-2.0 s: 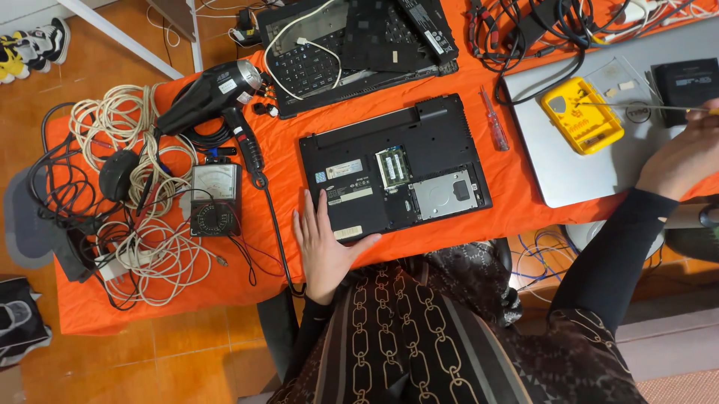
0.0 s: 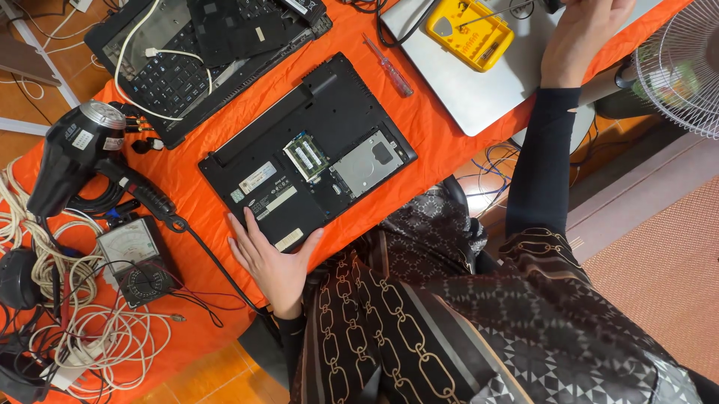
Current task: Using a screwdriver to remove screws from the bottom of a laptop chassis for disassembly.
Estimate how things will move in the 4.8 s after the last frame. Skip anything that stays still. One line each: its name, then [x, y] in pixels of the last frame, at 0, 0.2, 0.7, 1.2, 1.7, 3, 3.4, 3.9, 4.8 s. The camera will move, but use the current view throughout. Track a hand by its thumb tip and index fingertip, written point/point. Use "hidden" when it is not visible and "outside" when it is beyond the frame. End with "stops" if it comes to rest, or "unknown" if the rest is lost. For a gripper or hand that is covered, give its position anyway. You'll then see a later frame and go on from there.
yellow-handled screwdriver: hidden [505, 12] [511, 12] [519, 8] [533, 4] [538, 1] outside outside [514, 56]

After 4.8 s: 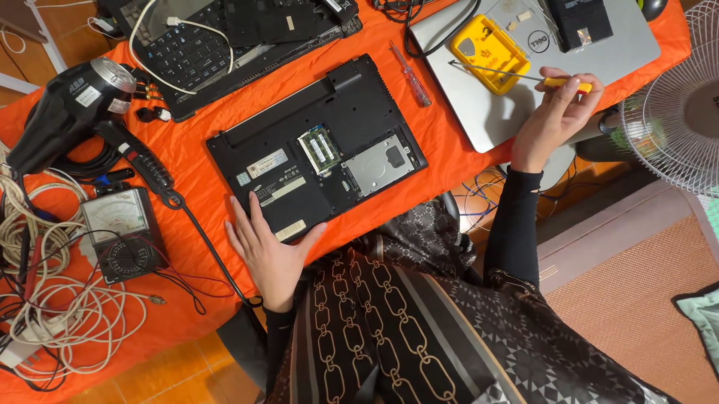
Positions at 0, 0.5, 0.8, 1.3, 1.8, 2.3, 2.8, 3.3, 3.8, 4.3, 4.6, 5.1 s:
yellow-handled screwdriver: [528, 76] [529, 78] [529, 79] [525, 79] [521, 77] [516, 75] [469, 78] [392, 93] [366, 94] stops
tiny black screw: [451, 63] [451, 64] [450, 66] [449, 69] [445, 68] [434, 68] [383, 85] [317, 118] [298, 123] stops
right hand: [578, 82]/[575, 78] [579, 83]/[577, 78] [580, 84]/[577, 78] [575, 81]/[572, 77] [572, 79]/[571, 75] [567, 74]/[565, 71] [523, 71]/[522, 66] [433, 75]/[436, 75] [396, 74]/[399, 71] [397, 74]/[401, 72] [395, 75]/[399, 73] [397, 80]/[404, 77]

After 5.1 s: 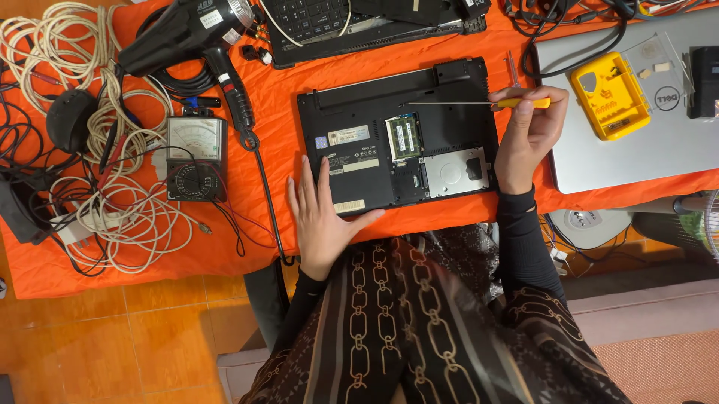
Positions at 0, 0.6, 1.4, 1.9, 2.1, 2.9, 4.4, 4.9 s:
yellow-handled screwdriver: [483, 103] [478, 98] [499, 25] [477, 49] [478, 49] [469, 60] [420, 53] [427, 48]
left hand: [382, 212]/[320, 160] [382, 213]/[318, 161] [346, 82]/[330, 51] [378, 119]/[365, 83] [382, 122]/[369, 84] [385, 120]/[370, 81] [377, 113]/[366, 61] [377, 112]/[371, 75]
right hand: [523, 97]/[529, 96] [518, 90]/[522, 89] outside [511, 23]/outside [515, 22]/outside [493, 47]/[498, 26] [424, 65]/[390, 46] [424, 69]/[396, 51]

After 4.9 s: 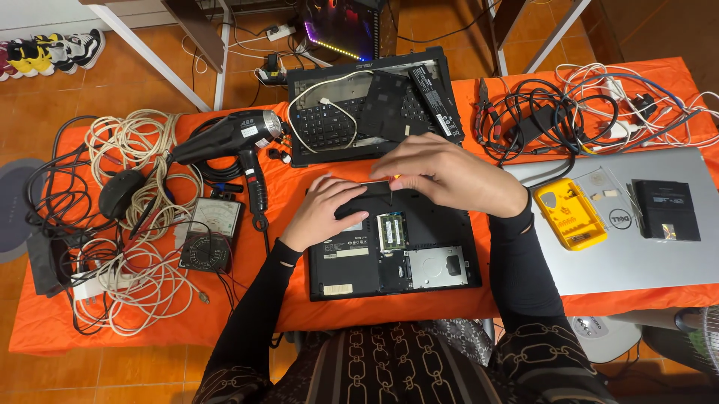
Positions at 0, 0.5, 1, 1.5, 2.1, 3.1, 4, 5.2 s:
right hand: [392, 194]/[373, 180] [395, 208]/[376, 194] [393, 202]/[374, 190] [390, 202]/[375, 185] [386, 194]/[372, 181] [393, 190]/[373, 175] [393, 185]/[375, 165] [400, 179]/[381, 161]

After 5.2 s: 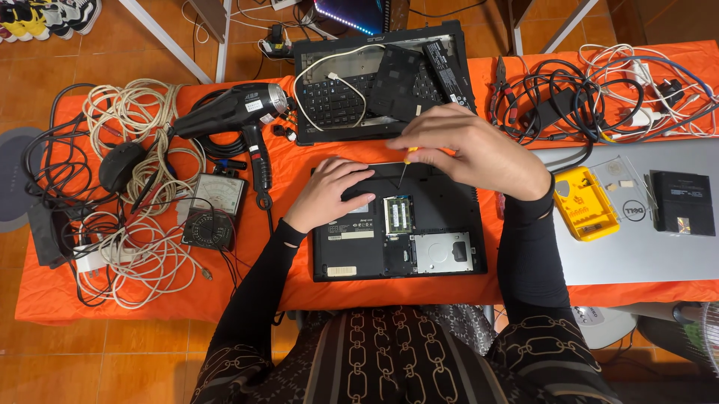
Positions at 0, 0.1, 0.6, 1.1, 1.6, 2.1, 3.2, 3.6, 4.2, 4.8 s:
right hand: [412, 162]/[392, 143] [410, 168]/[392, 150] [414, 174]/[400, 157] [417, 177]/[401, 157] [423, 163]/[396, 137] [416, 168]/[395, 148] [414, 168]/[393, 147] [415, 171]/[399, 150] [414, 175]/[394, 157] [413, 173]/[393, 156]

